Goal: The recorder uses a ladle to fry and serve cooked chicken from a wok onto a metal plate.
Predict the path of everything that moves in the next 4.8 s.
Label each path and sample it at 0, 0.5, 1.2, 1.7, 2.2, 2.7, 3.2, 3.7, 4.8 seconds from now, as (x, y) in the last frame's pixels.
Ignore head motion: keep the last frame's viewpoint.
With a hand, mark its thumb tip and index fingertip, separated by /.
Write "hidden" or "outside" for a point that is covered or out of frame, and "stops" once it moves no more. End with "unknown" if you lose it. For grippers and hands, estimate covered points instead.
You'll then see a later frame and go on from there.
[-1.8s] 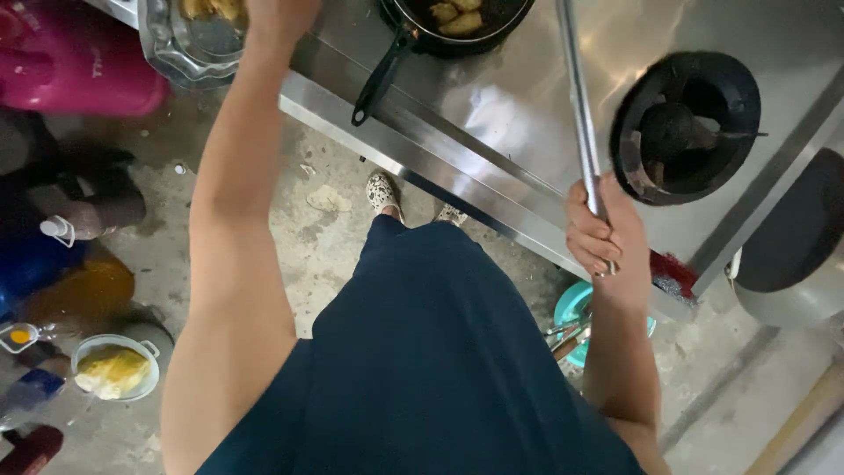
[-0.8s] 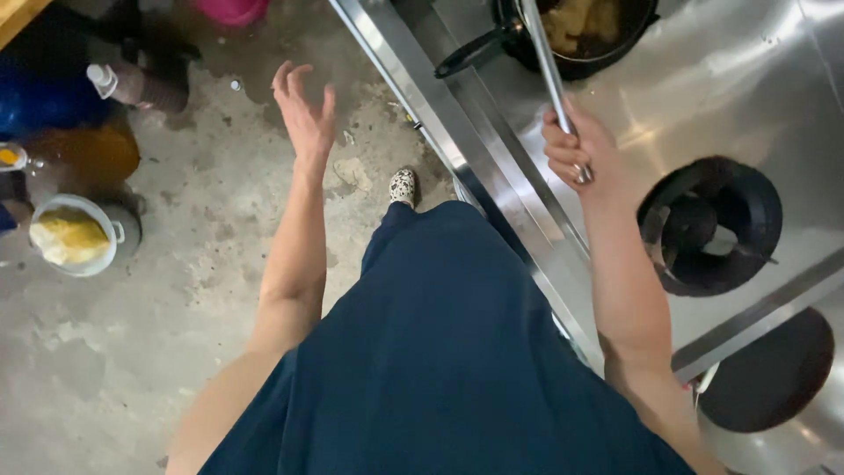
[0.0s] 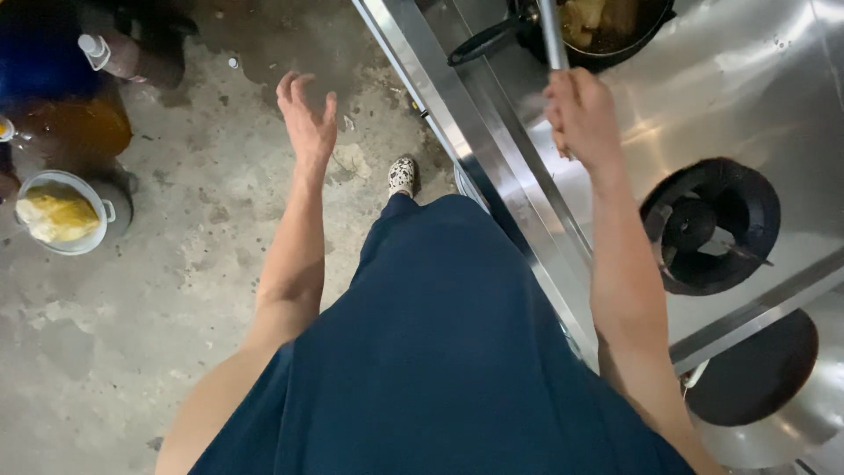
long-handled metal ladle: (554, 40) (680, 96) (679, 118) (700, 87) (736, 102) (725, 121) (667, 105) (626, 129) (580, 127)
left hand: (331, 97)/(310, 77) (362, 86)/(343, 63) (362, 89)/(346, 68) (432, 45)/(422, 17) (442, 45)/(433, 17) (443, 44)/(434, 16) (443, 45)/(434, 14) (434, 45)/(432, 23) (435, 45)/(433, 30)
right hand: (558, 77)/(554, 98) (666, 143)/(682, 159) (682, 181)/(707, 200) (695, 110)/(722, 118) (737, 130)/(763, 141) (740, 161)/(731, 183) (665, 146)/(686, 166) (635, 159)/(614, 180) (602, 156)/(579, 176)

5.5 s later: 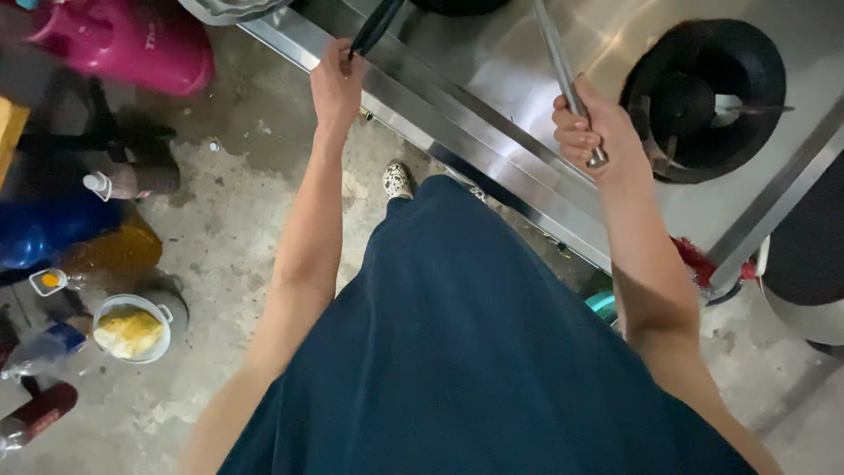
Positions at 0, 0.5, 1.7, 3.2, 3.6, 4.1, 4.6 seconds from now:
long-handled metal ladle: (561, 66) (537, 46) (516, 75) (521, 86) (517, 86) (543, 84) (559, 68)
left hand: (356, 56)/(347, 44) (357, 58)/(347, 42) (355, 60)/(346, 44) (353, 53)/(338, 33) (357, 47)/(343, 27) (308, 95)/(292, 76) (303, 138)/(286, 128)
right hand: (582, 77)/(563, 108) (542, 56)/(525, 88) (548, 95)/(532, 122) (542, 120)/(533, 152) (539, 114)/(529, 145) (571, 96)/(552, 125) (570, 64)/(555, 97)

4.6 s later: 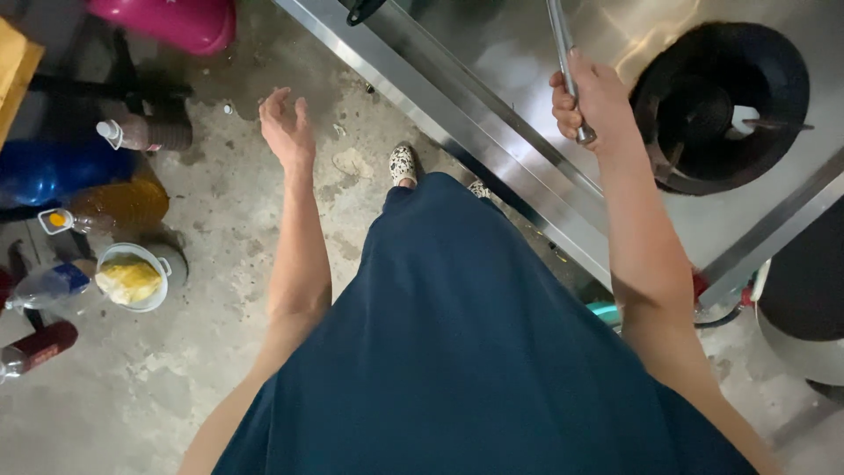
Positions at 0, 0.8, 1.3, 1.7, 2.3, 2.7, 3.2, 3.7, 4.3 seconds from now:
long-handled metal ladle: (563, 53) (547, 50) (588, 31) (590, 22) (550, 46) (373, 13) outside (509, 32) (585, 30)
right hand: (575, 49)/(557, 83) (578, 72)/(556, 103) (615, 63)/(588, 92) (618, 53)/(592, 78) (573, 76)/(537, 99) (399, 84)/(385, 107) (348, 86)/(369, 107) (499, 125)/(461, 124) (546, 101)/(532, 115)

